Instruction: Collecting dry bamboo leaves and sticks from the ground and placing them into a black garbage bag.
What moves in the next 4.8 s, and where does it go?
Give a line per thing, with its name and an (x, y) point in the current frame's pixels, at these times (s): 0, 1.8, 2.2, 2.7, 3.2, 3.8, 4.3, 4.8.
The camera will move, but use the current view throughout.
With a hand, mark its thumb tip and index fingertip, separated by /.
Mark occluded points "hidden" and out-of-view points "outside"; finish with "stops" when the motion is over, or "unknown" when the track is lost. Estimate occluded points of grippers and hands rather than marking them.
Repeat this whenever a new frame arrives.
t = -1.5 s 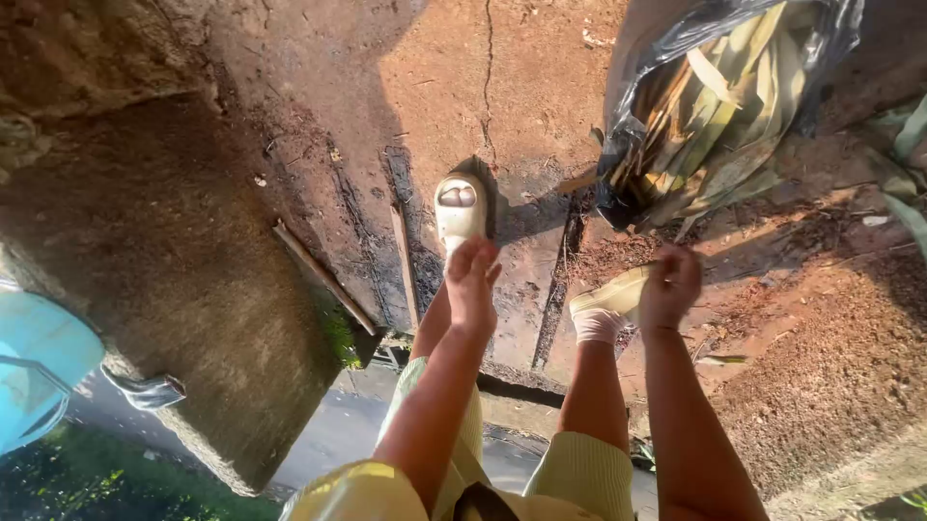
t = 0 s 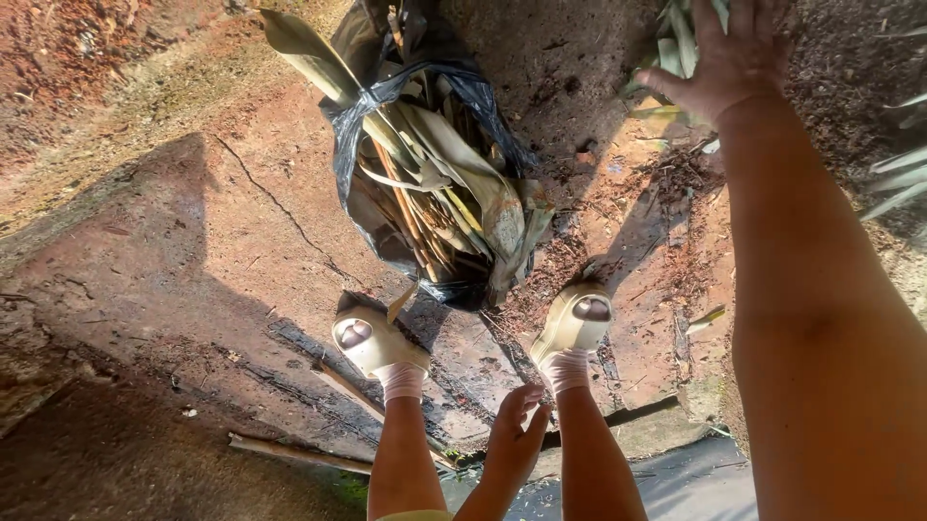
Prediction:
bunch of green bamboo leaves: (681, 43) (647, 150) (634, 99) (627, 148) (537, 325) (449, 182) (446, 206) (474, 213)
right hand: (639, 76)/outside (675, 197)/(704, 175) (596, 109)/(686, 88) (629, 140)/(632, 146) (551, 331)/(551, 314) (454, 191)/(466, 136) (485, 225)/(480, 200) (673, 183)/(697, 171)

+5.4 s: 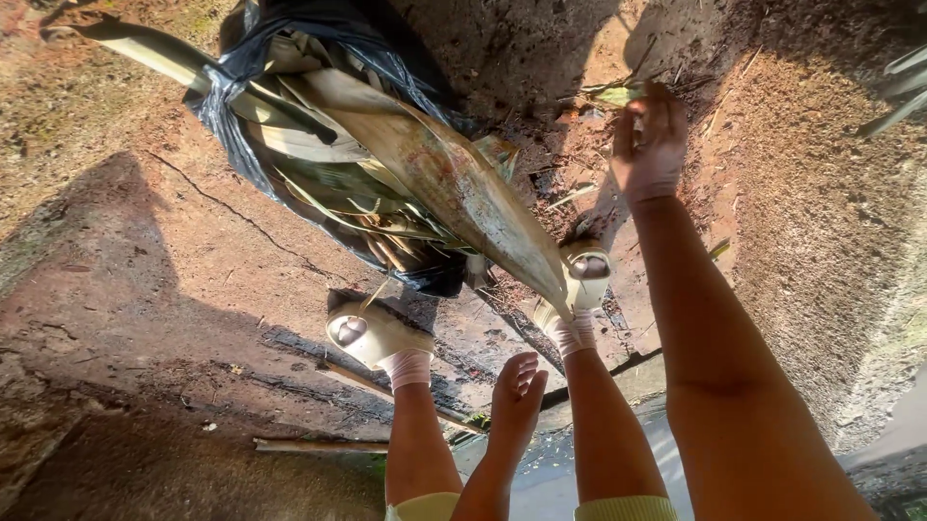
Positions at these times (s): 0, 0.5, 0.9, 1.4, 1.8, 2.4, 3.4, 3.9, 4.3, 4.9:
small yellow-green leaf scraps: (618, 97) (598, 111) (637, 149) (457, 302) (417, 248) hidden hidden hidden hidden hidden
left hand: (545, 377)/(540, 359) (546, 377)/(540, 357) (548, 372)/(541, 351) (551, 373)/(544, 353) (550, 375)/(543, 355) (563, 369)/(557, 349) (567, 370)/(561, 351) (564, 367)/(558, 349) (446, 350)/(438, 336) (345, 252)/(338, 246)
right hand: (632, 100)/(630, 111) (617, 125)/(610, 100) (632, 168)/(634, 163) (451, 315)/(452, 304) (443, 257)/(432, 237) (620, 226)/(630, 200) (588, 183)/(589, 178) (596, 252)/(608, 243) (490, 332)/(485, 304) (355, 179)/(355, 172)

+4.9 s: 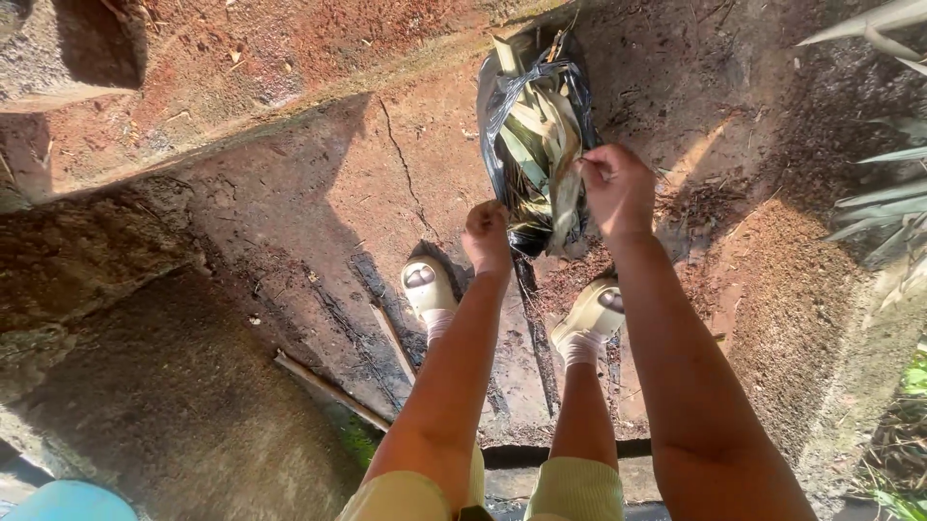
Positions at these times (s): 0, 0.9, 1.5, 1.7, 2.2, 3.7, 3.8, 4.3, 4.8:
black garbage bag: (536, 145) (532, 150) (594, 167) (622, 179) stops
long thin bamboo stick: hidden hidden hidden hidden hidden (678, 267) (693, 259) (781, 262) (691, 273)
left hand: (498, 212)/(496, 205) (481, 200)/(467, 208) (492, 191)/(480, 201) (502, 192)/(482, 188) (521, 268)/(508, 242) (638, 356)/(649, 343) (647, 355)/(656, 340) (722, 363)/(733, 344) (656, 366)/(667, 350)
right hand: (579, 163)/(584, 158) (570, 159)/(581, 162) (632, 186)/(625, 182) (761, 234)/(777, 226) outside outside outside outside outside

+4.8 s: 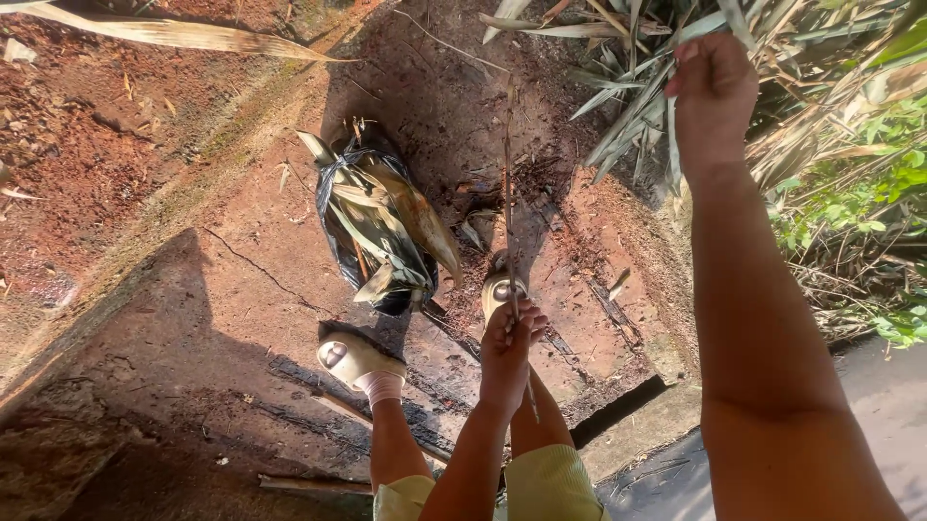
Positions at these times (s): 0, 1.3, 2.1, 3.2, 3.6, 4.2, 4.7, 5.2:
long thin bamboo stick: (510, 232) (467, 268) (458, 255) (475, 229) (479, 251) (483, 260) (480, 246) (477, 275)
short thin bamboo stick: hidden hidden hidden (555, 160) (493, 328) (469, 321) (470, 308) (474, 326)
narrow pale green bamboo leaf: hidden hidden (608, 277) (596, 222) stops
left hand: (529, 323)/(533, 303) (490, 344)/(490, 326) (488, 337)/(488, 322) (490, 338)/(489, 325) (503, 325)/(505, 306) (466, 371)/(470, 361) (472, 369)/(476, 360) (485, 355)/(487, 346)

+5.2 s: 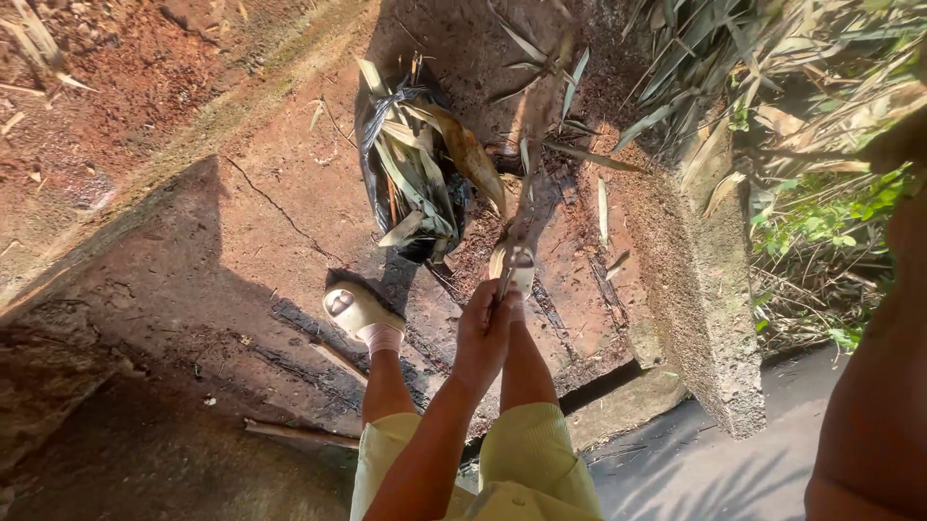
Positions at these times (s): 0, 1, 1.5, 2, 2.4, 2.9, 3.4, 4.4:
long thin bamboo stick: (517, 217) (407, 254) (351, 304) (362, 361) (310, 324) (299, 380) hidden hidden
short thin bamboo stick: (507, 268) (453, 304) (417, 365) (433, 409) (366, 368) (332, 418) hidden hidden
long curved bamboo twig: hidden (550, 290) (541, 292) (466, 330) (343, 357) (317, 383) hidden hidden
left hand: (514, 297)/(517, 289) (491, 319)/(490, 312) (417, 342)/(417, 338) (384, 366)/(397, 366) (364, 355)/(349, 351) (348, 444)/(351, 443) (362, 455)/(326, 459) (370, 371)/(347, 359)

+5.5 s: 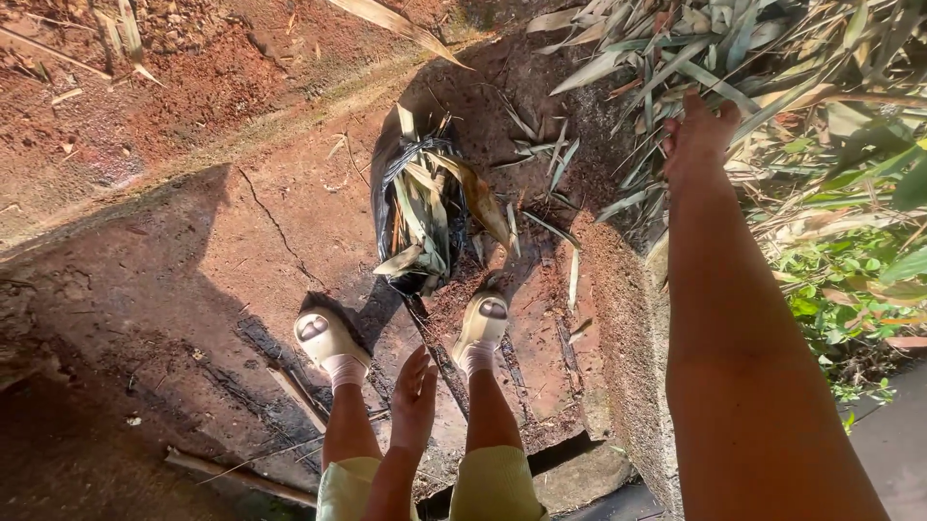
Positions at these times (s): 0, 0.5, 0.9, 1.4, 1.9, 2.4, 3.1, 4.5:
slender bent bamboo twig: hidden hidden hidden (659, 191) (577, 240) (517, 303) (207, 445) (143, 466)
left hand: (433, 374)/(424, 351) (436, 374)/(426, 350) (435, 381)/(426, 358) (455, 322)/(448, 296) (542, 257)/(521, 241) (497, 323)/(501, 314) outside (471, 384)/(461, 366)
right hand: (697, 92)/(724, 104) (701, 58)/(691, 66) (711, 70)/(729, 74) (631, 226)/(616, 218) (472, 370)/(463, 370) (462, 373)/(456, 364) (485, 377)/(485, 366) (439, 233)/(431, 217)

